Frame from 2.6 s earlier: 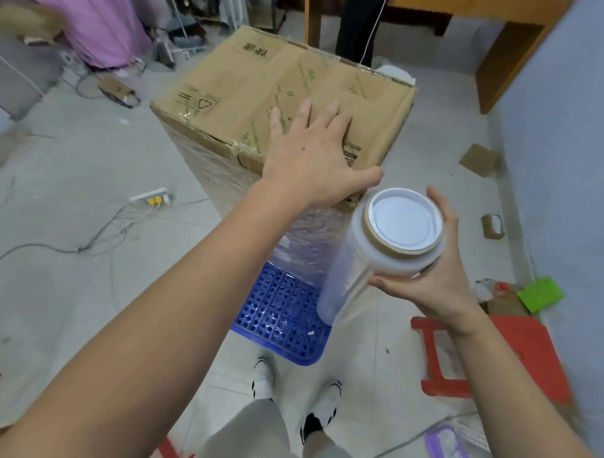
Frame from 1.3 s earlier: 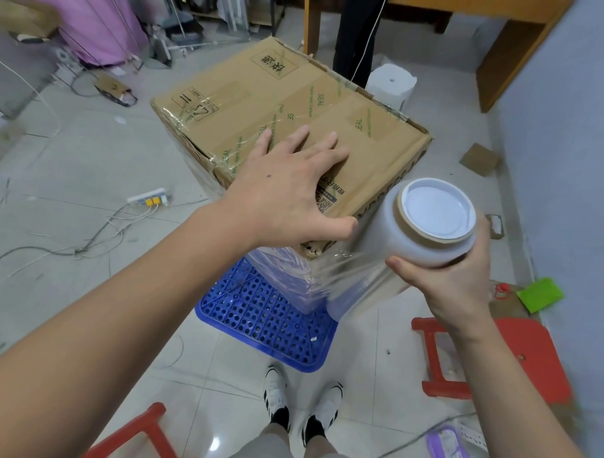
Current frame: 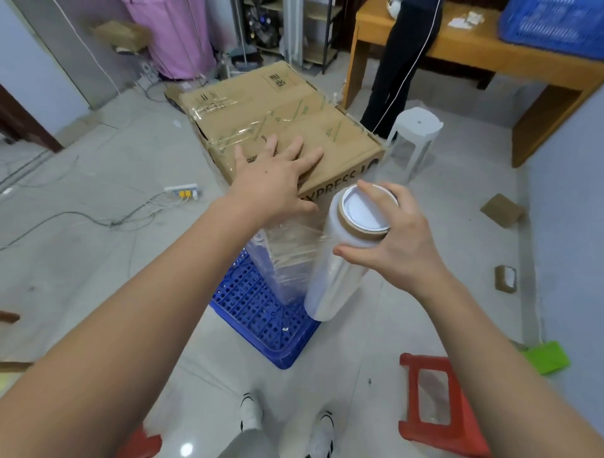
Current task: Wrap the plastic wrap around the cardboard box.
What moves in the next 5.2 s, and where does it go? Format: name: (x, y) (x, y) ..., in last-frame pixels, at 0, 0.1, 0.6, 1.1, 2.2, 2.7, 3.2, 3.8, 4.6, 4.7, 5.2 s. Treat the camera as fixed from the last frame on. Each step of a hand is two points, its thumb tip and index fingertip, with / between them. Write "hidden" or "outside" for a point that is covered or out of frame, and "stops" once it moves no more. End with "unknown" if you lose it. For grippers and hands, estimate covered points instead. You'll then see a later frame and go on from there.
brown cardboard box: (281, 170) (286, 171) (277, 171) (262, 176) (240, 183) (242, 182) (242, 184) (229, 190) (228, 195) (232, 197) (237, 196)
roll of clear plastic wrap: (346, 250) (346, 250) (324, 259) (312, 267) (283, 282) (288, 274) (273, 286) (270, 285) (284, 293) stops
left hand: (319, 203)/(321, 141) (319, 200)/(323, 141) (293, 208)/(309, 148) (278, 224)/(295, 164) (242, 238)/(267, 175) (239, 228)/(267, 167) (228, 233)/(262, 174) (247, 228)/(259, 182) (254, 269)/(262, 178) (252, 281)/(265, 180) (242, 286)/(265, 185)
right hand: (337, 252)/(358, 184) (339, 252)/(362, 184) (312, 258)/(334, 193) (307, 277)/(334, 198) (279, 310)/(327, 237) (277, 297)/(324, 252) (253, 318)/(300, 258) (271, 314)/(307, 231) (274, 312)/(345, 251) (272, 316)/(345, 246) (276, 321)/(314, 256)

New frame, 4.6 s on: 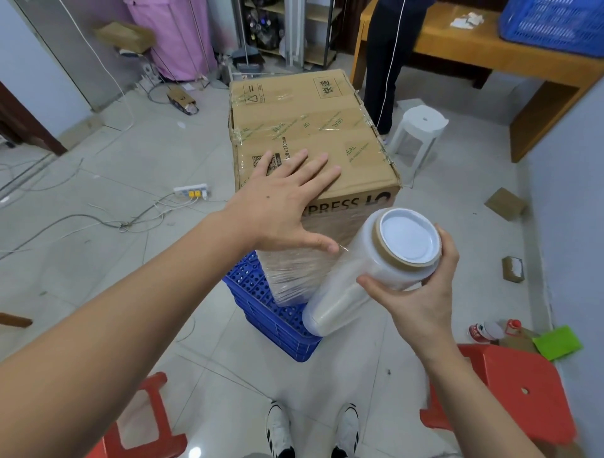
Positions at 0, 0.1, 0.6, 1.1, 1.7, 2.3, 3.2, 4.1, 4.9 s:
brown cardboard box: (311, 178) (314, 180) (315, 179) (316, 178) (317, 176) (314, 178) (300, 182) (323, 178) (313, 174)
roll of clear plastic wrap: (366, 269) (364, 272) (357, 274) (389, 260) (389, 259) (380, 258) (355, 274) (378, 282) (387, 260)
left hand: (342, 246)/(338, 162) (337, 258)/(340, 164) (320, 265)/(340, 169) (326, 259)/(341, 167) (292, 187)/(281, 160) (243, 172)/(244, 157) (227, 175)/(218, 163) (381, 186)/(381, 157) (366, 202)/(363, 167)
right hand: (360, 287)/(425, 228) (359, 290)/(423, 223) (351, 298)/(379, 237) (370, 269)/(426, 235) (368, 264)/(429, 236) (362, 257)/(424, 234) (365, 292)/(381, 221) (382, 316)/(398, 240) (396, 282)/(428, 216)

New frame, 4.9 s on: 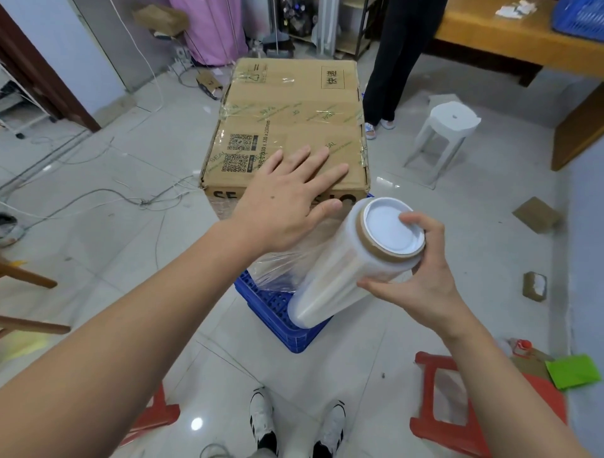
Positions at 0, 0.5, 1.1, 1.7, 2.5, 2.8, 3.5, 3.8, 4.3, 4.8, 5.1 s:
brown cardboard box: (286, 165) (287, 158) (277, 157) (278, 158) (289, 160) (288, 155) (297, 145) (303, 147) (310, 153) stops
roll of clear plastic wrap: (351, 262) (351, 261) (380, 232) (378, 205) (378, 202) (378, 197) (385, 182) (396, 182) (404, 168) (402, 161) (400, 165)
left hand: (337, 198)/(341, 161) (335, 192)/(340, 161) (319, 194)/(326, 166) (320, 207)/(326, 168) (381, 155)/(348, 124) (369, 161)/(349, 118) (369, 158)/(351, 116) (368, 155)/(344, 114) (361, 165)/(343, 109) (372, 159)/(350, 109) (378, 146)/(347, 117)
right hand: (359, 285)/(399, 220) (341, 289)/(386, 231) (377, 231)/(424, 187) (377, 195)/(411, 147) (400, 186)/(391, 127) (397, 185)/(373, 121) (408, 181)/(375, 114) (415, 178)/(368, 118) (411, 166)/(378, 110) (408, 168)/(378, 100) (423, 157)/(376, 109)

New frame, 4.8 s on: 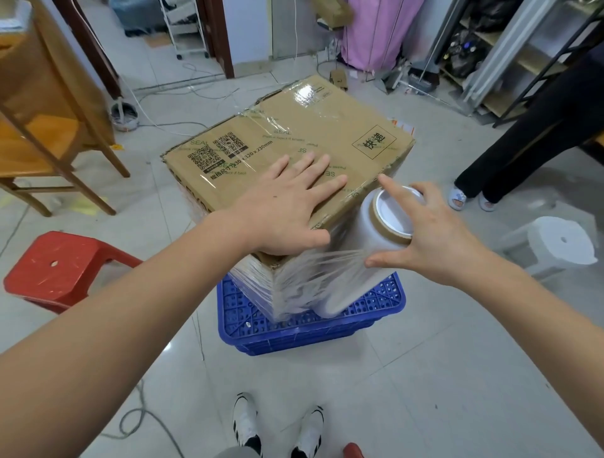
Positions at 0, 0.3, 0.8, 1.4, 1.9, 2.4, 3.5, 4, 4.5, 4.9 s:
brown cardboard box: (286, 187) (285, 188) (279, 187) (288, 191) (283, 186) (283, 185) (271, 190) (276, 188) (282, 190) (281, 189)
roll of clear plastic wrap: (366, 253) (365, 256) (371, 254) (376, 252) (361, 250) (362, 254) (359, 261) (357, 263) (361, 262) (364, 261)
left hand: (329, 232)/(346, 169) (343, 223)/(340, 175) (333, 219)/(349, 157) (336, 226)/(358, 166) (314, 217)/(346, 160) (319, 222)/(343, 169) (301, 226)/(334, 175) (354, 184)/(339, 172) (373, 178)/(372, 146) (372, 181)/(372, 145)
right hand: (366, 264)/(380, 176) (397, 263)/(374, 184) (385, 249)/(396, 178) (393, 258)/(393, 175) (375, 249)/(381, 178) (375, 264)/(385, 189) (365, 258)/(420, 234) (379, 272)/(400, 217) (362, 273)/(405, 212) (364, 270)/(411, 221)

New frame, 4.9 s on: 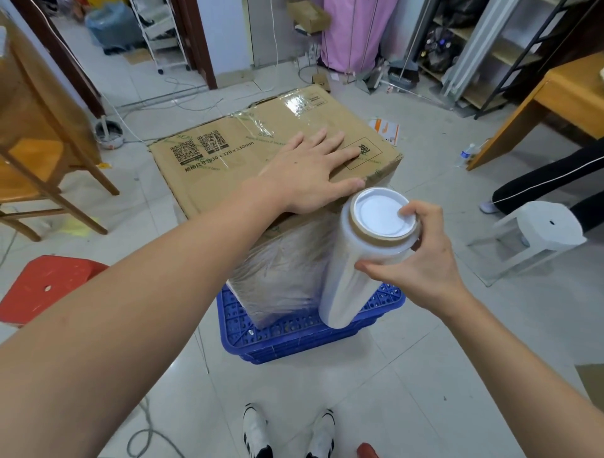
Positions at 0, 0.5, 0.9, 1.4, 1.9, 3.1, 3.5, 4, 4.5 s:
brown cardboard box: (274, 195) (274, 195) (273, 191) (277, 193) (280, 196) (278, 186) (289, 185) (294, 186) (297, 185)
roll of clear plastic wrap: (361, 258) (397, 242) (393, 231) (396, 228) (401, 227) (409, 204) (418, 201) (430, 179) (424, 179)
left hand: (363, 179)/(359, 144) (359, 180)/(359, 144) (360, 180)/(360, 144) (375, 169)/(358, 159) (386, 144)/(393, 136) (387, 145)/(392, 141) (389, 145)/(393, 140) (388, 144)/(393, 141) (388, 141)/(393, 136)
right hand: (361, 267)/(403, 215) (396, 240)/(450, 194) (389, 226)/(441, 185) (406, 240)/(435, 180) (424, 235)/(427, 177) (423, 213)/(458, 166) (436, 210)/(434, 146) (434, 188)/(448, 123) (427, 182)/(435, 132)

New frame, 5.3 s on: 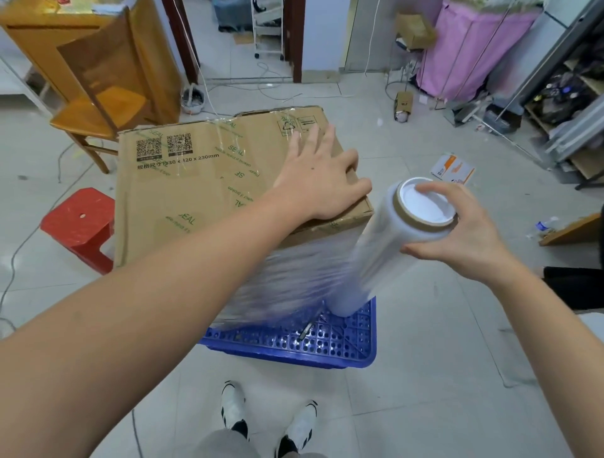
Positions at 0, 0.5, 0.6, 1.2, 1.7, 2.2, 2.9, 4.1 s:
brown cardboard box: (242, 212) (245, 210) (245, 209) (251, 204) (274, 211) (267, 208) (277, 218) (300, 212)
roll of clear plastic wrap: (389, 246) (387, 206) (386, 197) (386, 200) (397, 215) (406, 209) (390, 220) (406, 205)
left hand: (367, 180)/(351, 174) (372, 183)/(357, 180) (371, 183)/(356, 178) (379, 179)/(352, 132) (379, 177)/(330, 131) (362, 175)/(322, 129) (374, 198)/(339, 146) (361, 152)/(326, 132)
right hand: (403, 251)/(414, 193) (391, 212)/(409, 162) (383, 210)/(400, 162) (406, 215)/(393, 157) (413, 212)/(386, 154) (412, 205)/(409, 146) (396, 218)/(385, 161) (419, 209)/(397, 145)

